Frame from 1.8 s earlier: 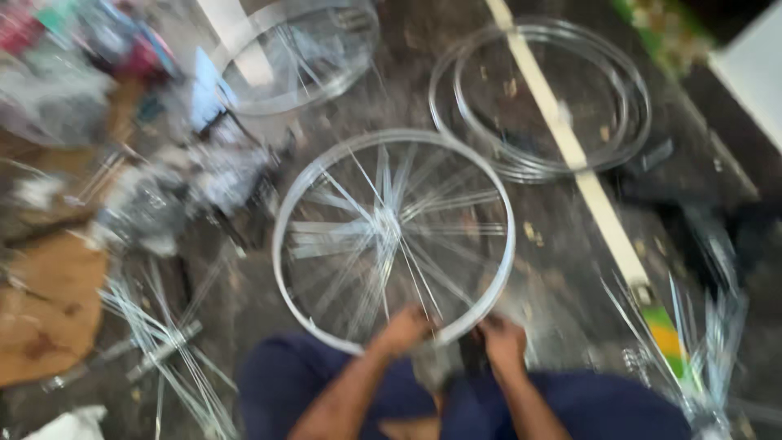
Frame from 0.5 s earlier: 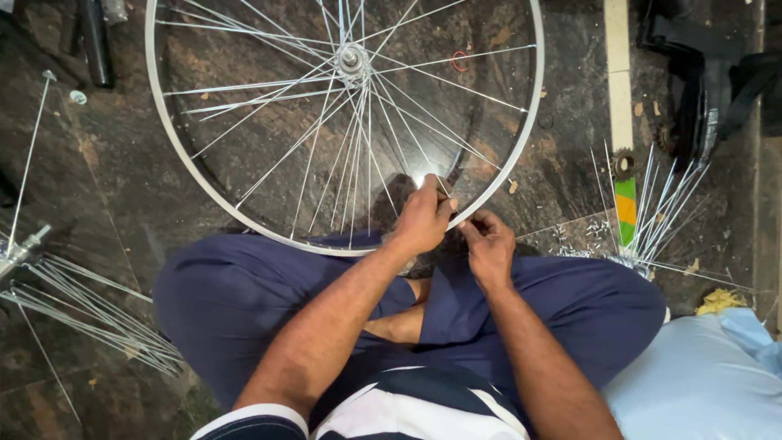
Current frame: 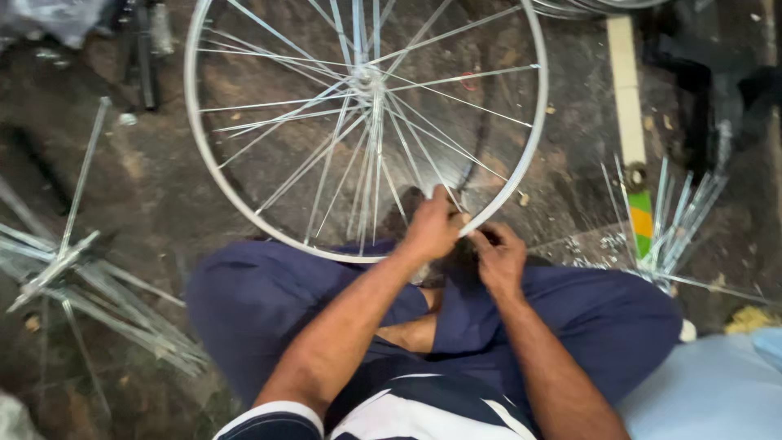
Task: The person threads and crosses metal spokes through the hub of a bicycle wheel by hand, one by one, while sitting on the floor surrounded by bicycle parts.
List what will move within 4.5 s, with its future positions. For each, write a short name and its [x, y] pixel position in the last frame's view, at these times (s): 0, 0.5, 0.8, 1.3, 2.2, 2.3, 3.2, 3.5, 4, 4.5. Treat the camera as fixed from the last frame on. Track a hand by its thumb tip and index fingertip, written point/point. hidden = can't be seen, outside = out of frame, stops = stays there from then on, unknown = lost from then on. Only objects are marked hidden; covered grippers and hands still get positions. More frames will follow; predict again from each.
silver spoked bicycle wheel: [365, 86] [374, 94] [372, 95] [377, 83] [388, 90] [394, 86] [377, 134] [371, 150] [358, 97] [365, 103]
left hand: [468, 215]/[451, 200] [470, 219]/[449, 202] [470, 220]/[449, 205] [477, 218]/[458, 198] [476, 222]/[458, 199] [479, 222]/[462, 202] [480, 224]/[465, 218] [477, 218]/[458, 195] [446, 222]/[421, 206] [445, 217]/[419, 195]
right hand: [469, 232]/[474, 229] [475, 235]/[482, 229] [476, 234]/[483, 229] [479, 234]/[485, 230] [489, 429]/[484, 402] outside/[484, 418] [485, 426]/[475, 408] outside outside [498, 211]/[503, 195]

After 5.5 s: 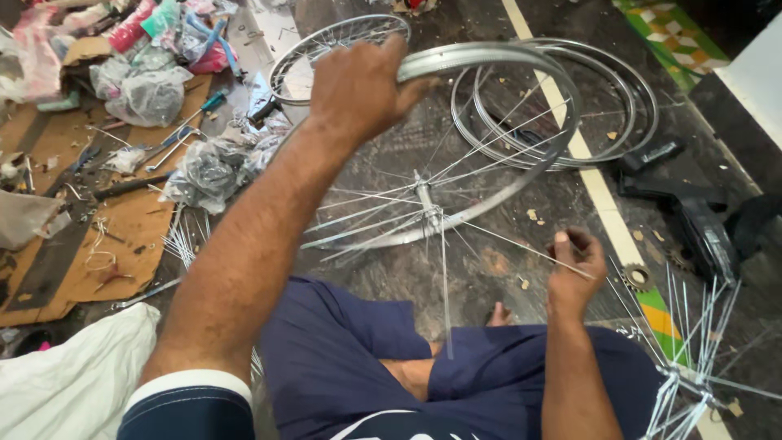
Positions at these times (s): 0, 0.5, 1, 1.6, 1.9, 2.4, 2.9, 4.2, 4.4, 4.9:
silver spoked bicycle wheel: [428, 165] [447, 166] [471, 174] [437, 168] [421, 163] [416, 198] [385, 200] [399, 207] stops
left hand: [435, 85]/[392, 72] [467, 75]/[427, 58] [516, 92]/[476, 72] [425, 92]/[410, 50] [418, 249]/[418, 207] [416, 233]/[409, 199] [388, 213]/[398, 191] [412, 240]/[396, 225] [411, 242]/[397, 225] [394, 241]/[391, 227]
right hand: [559, 235]/[569, 231] [684, 263]/[697, 263] [436, 244]/[445, 238] [481, 237]/[492, 226] [430, 249]/[433, 231] [423, 237]/[420, 209] [450, 269]/[454, 258] [416, 262]/[426, 260] [418, 221]/[422, 222] [404, 232]/[408, 228]

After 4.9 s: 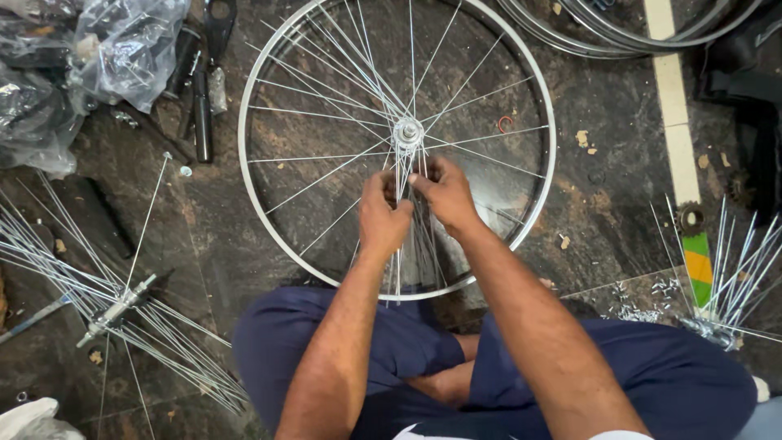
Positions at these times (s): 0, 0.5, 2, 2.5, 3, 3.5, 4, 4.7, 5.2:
left hand: [404, 201]/[393, 175] [406, 205]/[408, 192] [399, 196]/[382, 186] [406, 190]/[387, 186] [400, 193]/[387, 174] [380, 127]/[388, 123] [385, 132]/[381, 128] [397, 148]/[394, 135] [393, 141]/[396, 134]
right hand: [412, 178]/[414, 167] [416, 189]/[418, 182] [408, 212]/[400, 214] [391, 235]/[387, 229] [387, 245]/[389, 235] [379, 243]/[373, 237] [381, 241]/[374, 234] [383, 237]/[371, 232] [389, 226]/[374, 232]

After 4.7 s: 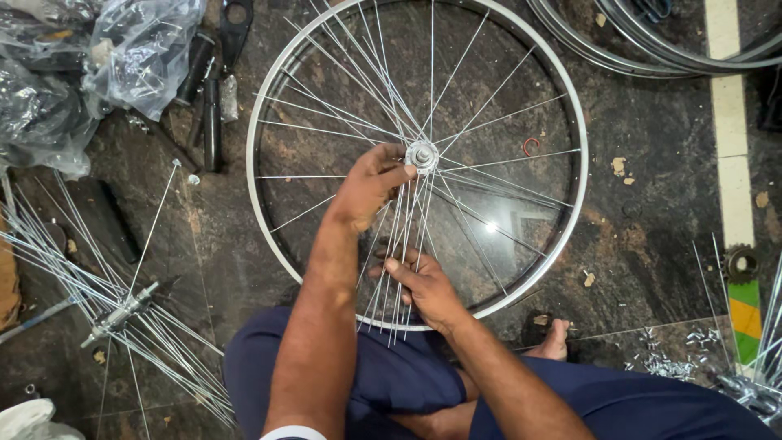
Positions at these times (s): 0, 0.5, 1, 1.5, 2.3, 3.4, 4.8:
silver spoked bicycle wheel: [418, 159] [417, 157] [416, 157] [417, 157] [418, 161] [410, 154] [405, 169]
left hand: [411, 169]/[410, 152] [407, 161]/[411, 151] [406, 160]/[409, 152] [397, 152]/[402, 146] [404, 147]/[401, 142] [395, 218]/[377, 182] [447, 251]/[449, 257]
right hand: [389, 262]/[378, 253] [396, 251]/[381, 254] [397, 252]/[385, 260] [399, 251]/[388, 259] [395, 254]/[387, 271] [399, 275]/[388, 267] [476, 293]/[482, 289]

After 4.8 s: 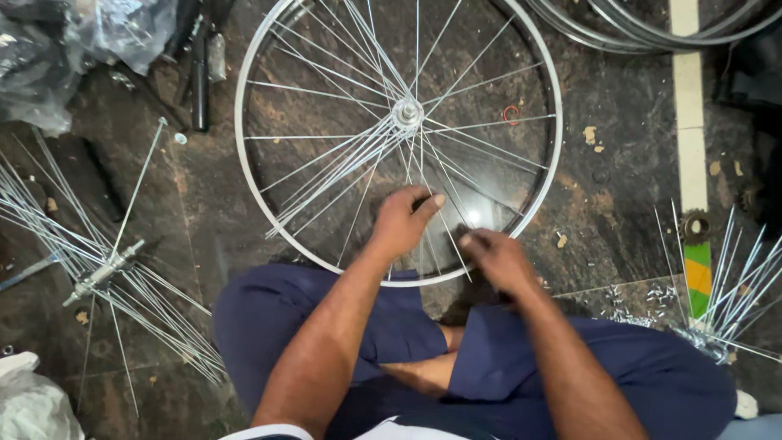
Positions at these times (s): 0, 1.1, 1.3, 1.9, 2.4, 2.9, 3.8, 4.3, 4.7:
silver spoked bicycle wheel: [401, 122] [384, 106] [386, 108] [381, 97] [397, 87] [383, 87] [369, 98] [369, 92] [350, 70]
left hand: [442, 197]/[442, 205] [440, 182]/[422, 184] [440, 185]/[423, 184] [442, 194]/[410, 185] [456, 228]/[443, 206] [458, 227]/[446, 212] [442, 214]/[416, 198] [442, 208]/[415, 189] [437, 202]/[411, 186]
right hand: [466, 242]/[471, 241] [517, 205]/[537, 193] [519, 204]/[538, 192] [513, 207]/[533, 191] [506, 192]/[528, 181] [725, 277]/[744, 242] [583, 271]/[595, 253] [580, 248]/[587, 233] [657, 274]/[660, 262]

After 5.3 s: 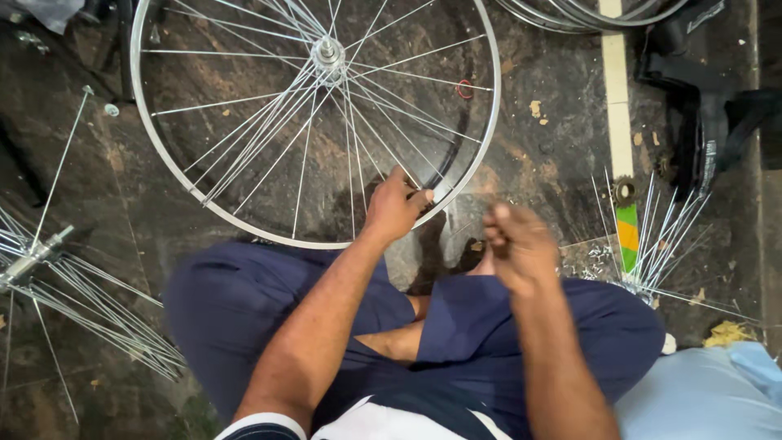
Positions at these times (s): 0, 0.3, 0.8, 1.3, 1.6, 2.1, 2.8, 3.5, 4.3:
silver spoked bicycle wheel: [318, 66] [315, 65] [316, 69] [316, 71] [318, 68] [328, 81] [338, 86] [334, 86] [327, 70]
left hand: [430, 194]/[408, 183] [426, 189]/[410, 183] [427, 190]/[412, 185] [427, 190]/[411, 186] [427, 191]/[414, 188] [427, 211]/[430, 202] [427, 207]/[420, 204] [429, 206]/[420, 203] [419, 189]/[419, 177]
right hand: [500, 211]/[494, 209] [457, 215]/[456, 221] [440, 217]/[441, 210] [436, 217]/[438, 212] [440, 213]/[448, 208] [432, 213]/[430, 205] stops

